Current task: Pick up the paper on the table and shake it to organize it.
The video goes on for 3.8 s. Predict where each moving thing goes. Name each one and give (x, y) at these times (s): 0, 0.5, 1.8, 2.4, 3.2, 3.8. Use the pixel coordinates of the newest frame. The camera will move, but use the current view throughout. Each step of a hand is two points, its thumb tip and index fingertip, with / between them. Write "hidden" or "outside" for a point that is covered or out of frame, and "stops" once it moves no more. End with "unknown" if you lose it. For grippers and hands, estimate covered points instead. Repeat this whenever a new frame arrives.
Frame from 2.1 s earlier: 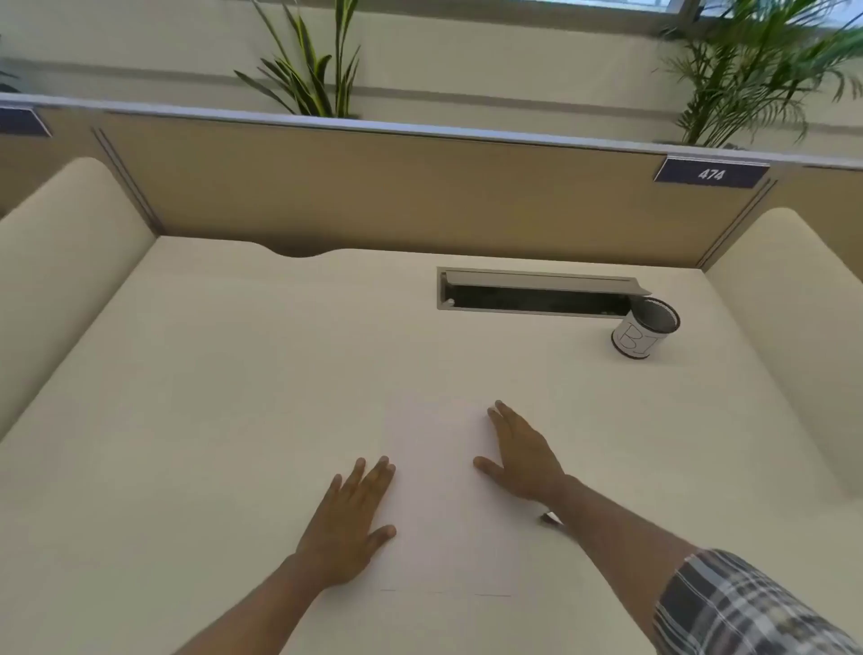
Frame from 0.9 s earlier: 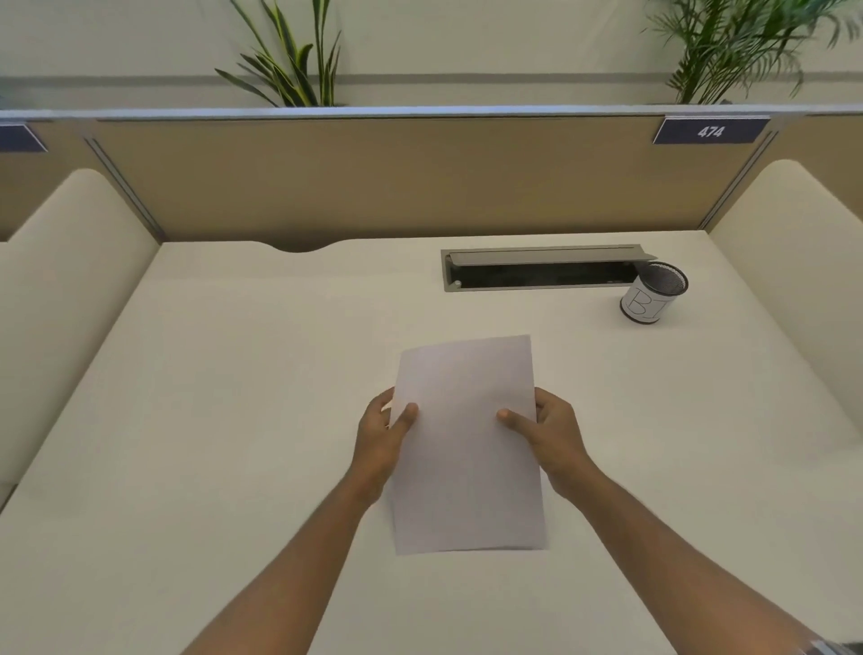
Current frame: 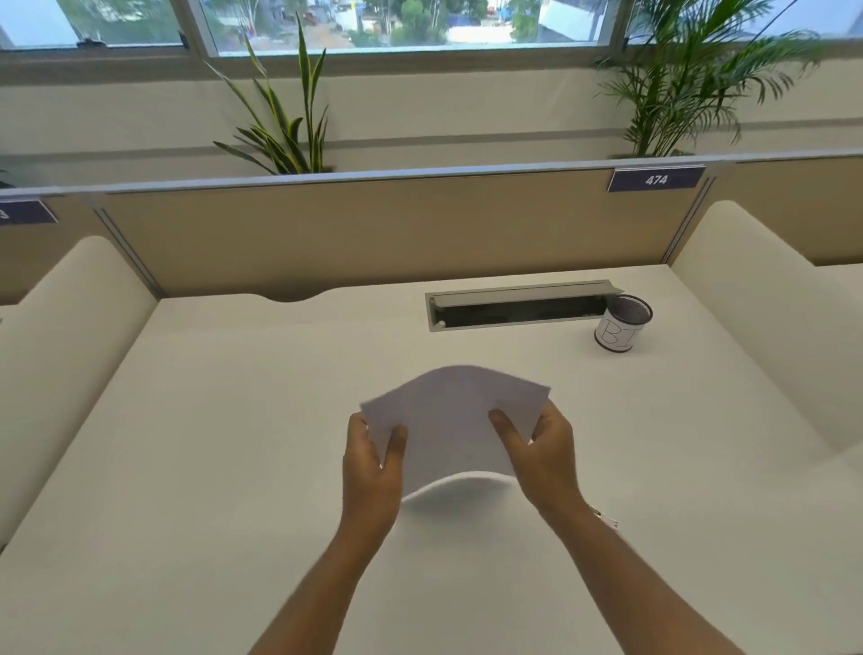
stack of white paper: (454, 424) (463, 424) (438, 451) (435, 421) (441, 451) (425, 439)
left hand: (401, 426)/(393, 417) (397, 423)/(397, 424) (362, 471)/(357, 460) (382, 412)/(323, 382) (392, 468)/(391, 461) (385, 488)/(385, 472)
right hand: (492, 416)/(500, 402) (510, 409)/(542, 378) (502, 453)/(509, 430) (494, 413)/(490, 417) (494, 463)/(487, 459) (498, 477)/(491, 463)

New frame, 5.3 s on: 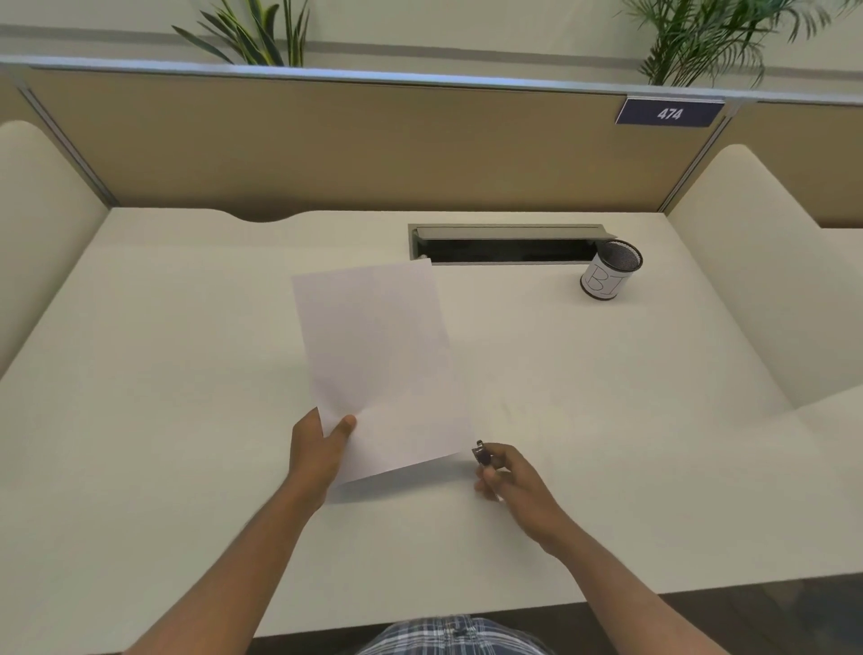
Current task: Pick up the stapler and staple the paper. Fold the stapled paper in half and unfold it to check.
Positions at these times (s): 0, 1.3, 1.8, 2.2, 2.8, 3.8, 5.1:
stack of white paper: (384, 369) (381, 359) (385, 359) (385, 360) (377, 359) (387, 370) (432, 438)
small metal stapler: (484, 456) (466, 451) (470, 445) (470, 440) (468, 439) (519, 450) hidden
left hand: (349, 416)/(345, 405) (344, 408)/(341, 398) (349, 409)/(346, 399) (350, 410)/(346, 399) (345, 409)/(341, 400) (351, 416)/(352, 404) (422, 375)/(421, 387)
right hand: (488, 471)/(478, 457) (472, 439)/(461, 452) (472, 437)/(467, 450) (471, 435)/(466, 446) (471, 432)/(460, 440) (488, 448)/(496, 407) (442, 384)/(440, 389)

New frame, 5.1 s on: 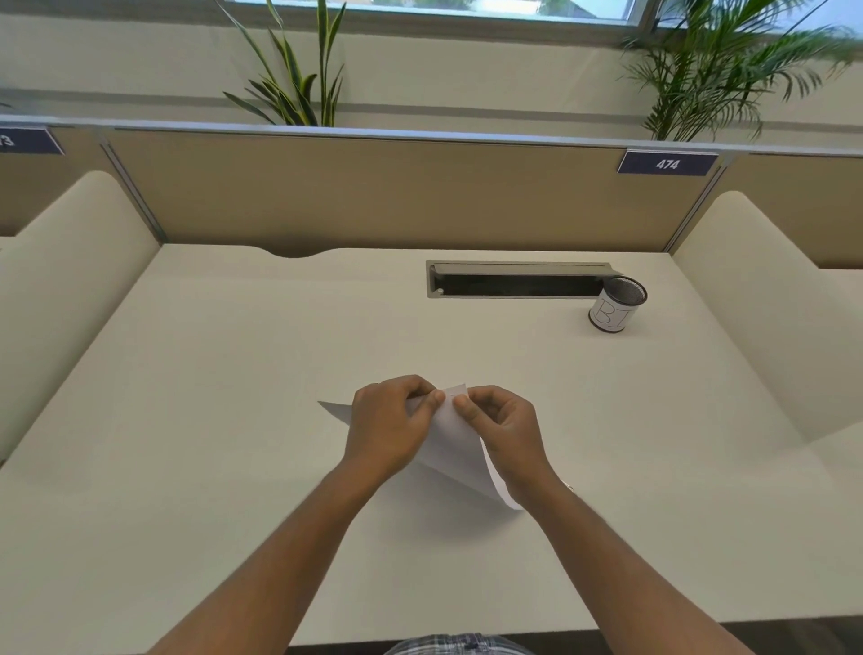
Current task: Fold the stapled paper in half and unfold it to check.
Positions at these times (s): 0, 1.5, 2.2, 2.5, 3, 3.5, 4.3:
stack of white paper: (448, 448) (436, 439) (423, 472) (428, 466) (421, 434) (439, 395) (448, 369)
left hand: (440, 389)/(438, 401) (408, 360)/(416, 367) (416, 364)/(432, 370) (416, 360)/(431, 367) (373, 341)/(391, 353) (390, 380)/(383, 380) (384, 370)/(383, 354)
right hand: (458, 398)/(455, 404) (440, 352)/(444, 336) (441, 363)/(437, 362) (447, 361)/(441, 358) (511, 374)/(509, 365) (511, 393)/(509, 380) (496, 373)/(506, 359)

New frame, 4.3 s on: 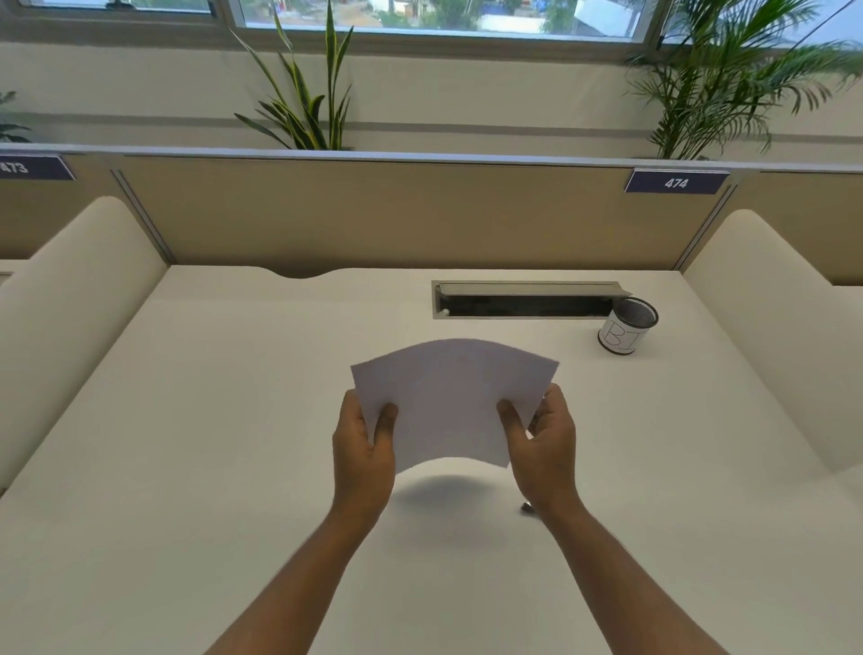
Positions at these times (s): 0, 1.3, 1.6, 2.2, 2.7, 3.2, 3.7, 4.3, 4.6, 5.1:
stack of white paper: (452, 402) (440, 451) (449, 442) (440, 438) (442, 431) (440, 465) (446, 471) (442, 448) stops
left hand: (387, 404)/(385, 387) (447, 423)/(444, 419) (438, 423)/(440, 422) (324, 404)/(329, 417) (327, 400)/(332, 415) (428, 410)/(427, 420) (432, 413)/(437, 426) (322, 398)/(324, 415) (304, 397)/(307, 413) (306, 398)/(310, 413)
right hand: (502, 406)/(513, 391) (448, 447)/(450, 417) (467, 439)/(460, 412) (555, 409)/(562, 387) (558, 411)/(562, 386) (445, 416)/(445, 413) (439, 421)/(452, 420) (536, 399)/(536, 418) (548, 406)/(548, 425) (551, 408)/(556, 429)

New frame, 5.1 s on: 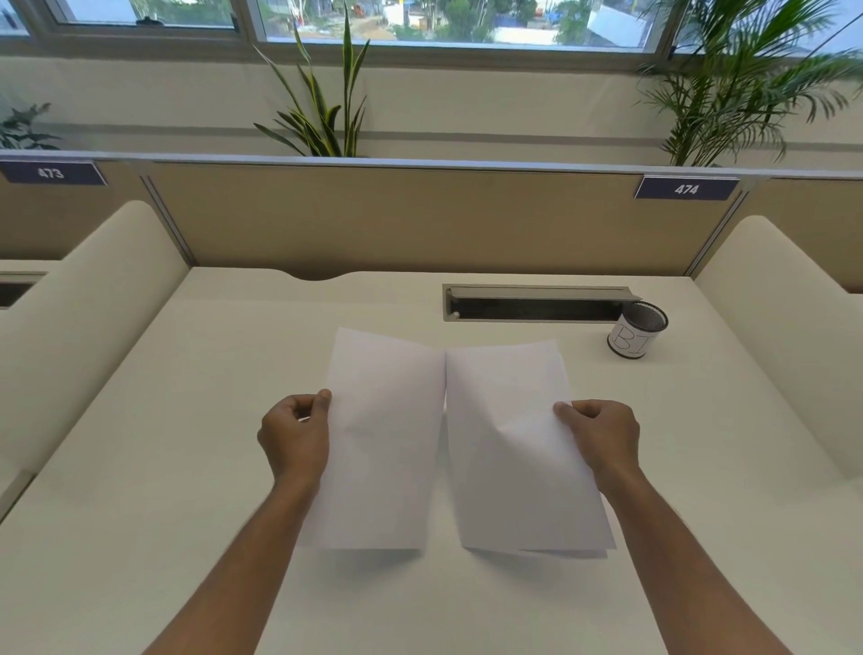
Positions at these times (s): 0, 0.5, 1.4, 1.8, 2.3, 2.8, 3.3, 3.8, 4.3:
stack of white paper: (453, 446) (459, 424) (477, 423) (469, 400) (456, 392) (446, 406) (427, 370) (394, 342) (388, 319)
left hand: (321, 391)/(324, 405) (411, 384)/(414, 398) (405, 393)/(381, 383) (411, 405)/(404, 398) (399, 393)/(385, 394) (389, 418)/(389, 412) (364, 382)/(367, 382) (341, 349)/(346, 352) (349, 322)/(345, 324)
right hand: (559, 406)/(564, 427) (490, 389)/(516, 361) (506, 396)/(494, 397) (526, 400)/(528, 383) (512, 394)/(517, 379) (497, 436)/(487, 422) (483, 391)/(477, 384) (449, 355)/(439, 350) (432, 324)/(433, 320)

